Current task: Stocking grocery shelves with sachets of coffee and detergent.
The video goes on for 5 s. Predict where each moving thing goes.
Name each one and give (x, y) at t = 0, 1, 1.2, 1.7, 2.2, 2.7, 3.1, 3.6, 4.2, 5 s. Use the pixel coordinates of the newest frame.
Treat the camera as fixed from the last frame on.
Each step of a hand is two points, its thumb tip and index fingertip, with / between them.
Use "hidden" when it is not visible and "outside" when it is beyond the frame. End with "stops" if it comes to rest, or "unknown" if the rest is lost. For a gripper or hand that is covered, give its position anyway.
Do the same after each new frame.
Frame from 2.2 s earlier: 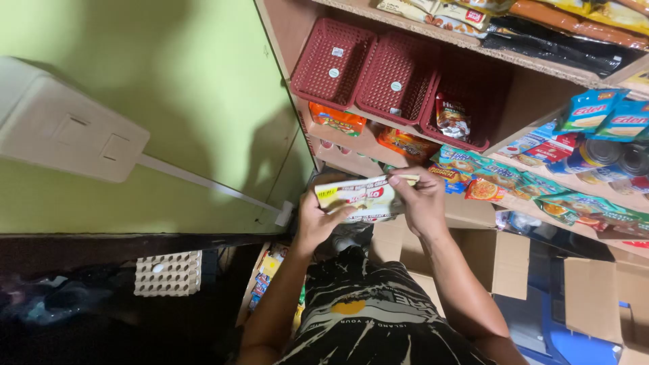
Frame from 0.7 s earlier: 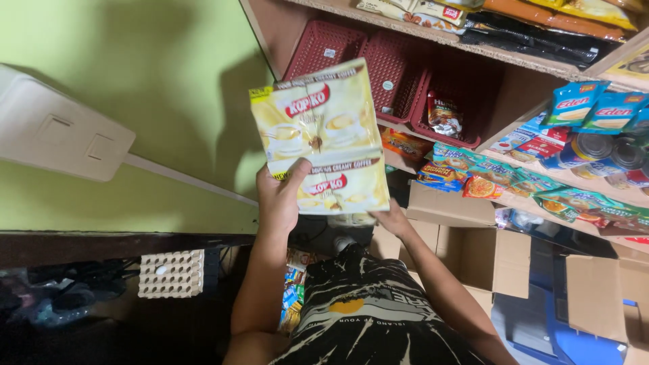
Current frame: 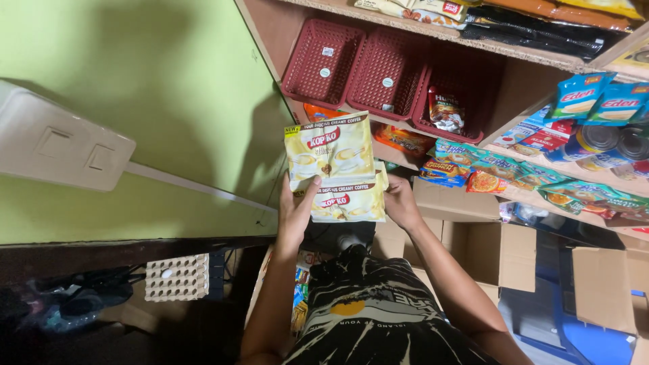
cream Kopiko coffee sachet strip: (337, 170) (346, 193) (346, 199) (344, 194) (349, 196) (340, 196) (341, 199) (348, 183) (293, 168) (326, 188)
left hand: (318, 180)/(305, 166) (322, 200)/(326, 187) (320, 207)/(316, 195) (319, 197)/(310, 183) (316, 191)/(312, 181) (303, 180)/(304, 173) (300, 174)/(300, 162) (316, 174)/(313, 157) (248, 166)/(254, 149) (286, 170)/(288, 159)
right hand: (369, 190)/(364, 179) (377, 201)/(373, 187) (382, 184)/(380, 182) (380, 176)/(367, 174) (389, 178)/(376, 173) (380, 187)/(365, 177) (380, 187)/(363, 182) (376, 175)/(374, 158) (388, 195)/(361, 200) (376, 228)/(356, 196)

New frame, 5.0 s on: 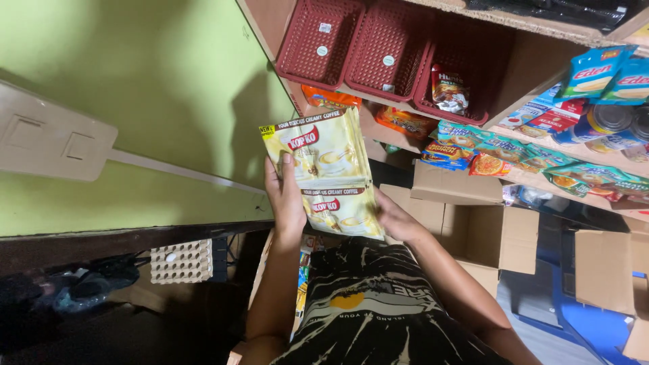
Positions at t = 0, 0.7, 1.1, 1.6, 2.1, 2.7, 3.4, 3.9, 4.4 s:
cream Kopiko coffee sachet strip: (327, 174) (342, 169) (337, 150) outside outside outside outside outside hidden
left hand: (286, 157)/(287, 145) (313, 167)/(308, 157) (310, 153)/(303, 134) outside outside outside outside outside (334, 195)/(330, 195)
right hand: (378, 216)/(357, 183) (371, 199)/(367, 172) (379, 185)/(387, 145) (402, 168)/(397, 144) (402, 178)/(399, 154) (382, 174)/(377, 155) (381, 179)/(376, 161) (386, 179)/(378, 165) (367, 204)/(361, 205)

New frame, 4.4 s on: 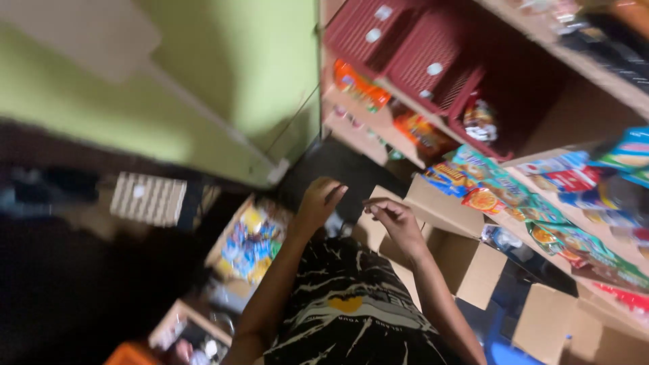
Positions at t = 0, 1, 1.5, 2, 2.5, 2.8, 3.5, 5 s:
Great Taste White coffee sachet strip: hidden (284, 206) (284, 206) (284, 206) (284, 206) (291, 205) (277, 232) (321, 184)
left hand: (344, 188)/(339, 187) (267, 252)/(265, 249) (283, 240)/(281, 238) (291, 206)/(289, 204) (294, 192)/(292, 192) (286, 194)/(285, 194) (256, 214)/(252, 211) (288, 228)/(292, 215)
right hand: (373, 208)/(366, 207) (299, 226)/(297, 228) (300, 232)/(300, 238) (306, 233)/(306, 232) (304, 227)/(304, 228) (306, 232)/(306, 232) (304, 233)/(302, 233) (308, 179)/(315, 159)

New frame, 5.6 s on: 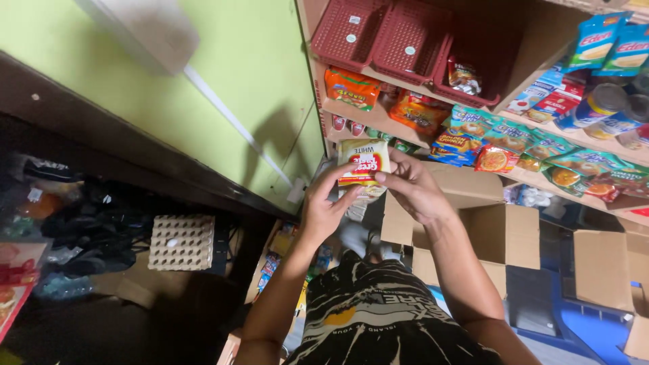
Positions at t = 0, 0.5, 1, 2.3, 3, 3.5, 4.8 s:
Great Taste White coffee sachet strip: (363, 167) (363, 184) (357, 184) (315, 149) (355, 202) (347, 198) (311, 165)
left hand: (361, 189)/(352, 164) (352, 178)/(350, 169) (353, 184)/(349, 171) (332, 153)/(304, 134) (341, 192)/(341, 178) (326, 197)/(316, 172) (297, 161)/(293, 149)
right hand: (375, 178)/(367, 150) (368, 190)/(383, 166) (367, 187)/(370, 171) (351, 218)/(345, 189) (376, 188)/(346, 195) (351, 209)/(351, 184) (340, 228)/(337, 207)

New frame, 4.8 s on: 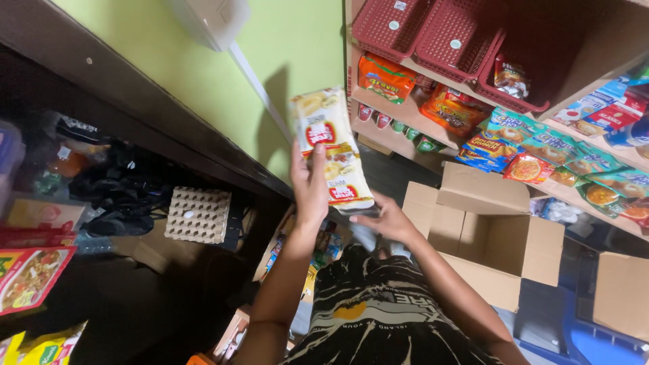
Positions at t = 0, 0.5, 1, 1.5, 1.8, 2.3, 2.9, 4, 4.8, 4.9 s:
Great Taste White coffee sachet strip: (332, 152) (302, 148) (349, 181) (371, 182) (373, 188) (382, 191) (412, 162) (438, 169) (415, 136) (411, 133)
left hand: (318, 147)/(315, 134) (286, 137)/(278, 118) (331, 173)/(330, 155) (361, 185)/(350, 162) (364, 191)/(356, 170) (373, 191)/(374, 181) (400, 204)/(393, 174) (406, 161)/(394, 133) (405, 128)/(395, 112) (401, 126)/(391, 109)
right hand: (352, 220)/(352, 198) (359, 231)/(351, 223) (396, 173)/(375, 172) (398, 161)/(373, 160) (393, 161)/(374, 158) (407, 177)/(391, 164) (425, 151)/(422, 139) (511, 191)/(481, 164) (407, 146)/(409, 132) (403, 143)/(405, 129)

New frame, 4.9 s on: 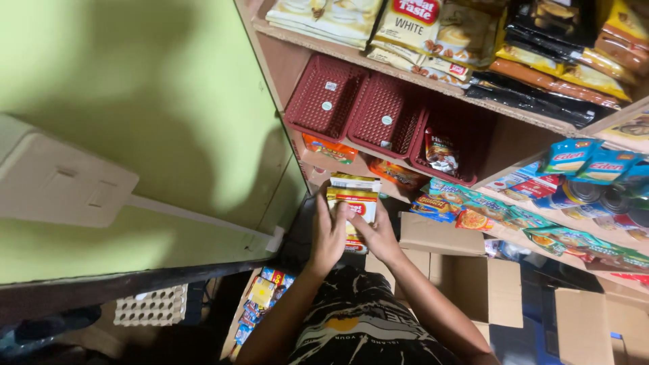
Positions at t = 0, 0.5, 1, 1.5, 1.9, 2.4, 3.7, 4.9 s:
Great Taste White coffee sachet strip: (353, 211) (359, 209) (391, 71) outside outside outside outside hidden
left hand: (343, 202)/(334, 182) (362, 215)/(349, 181) (385, 84)/(365, 28) outside outside (391, 61)/(403, 1) (442, 49)/outside (337, 231)/(323, 236)
right hand: (350, 213)/(352, 197) (373, 183)/(371, 171) (413, 183)/(399, 164) (413, 196)/(395, 185) (399, 196)/(383, 186) (390, 199)/(379, 192) (386, 206)/(375, 202) (353, 239)/(352, 246)

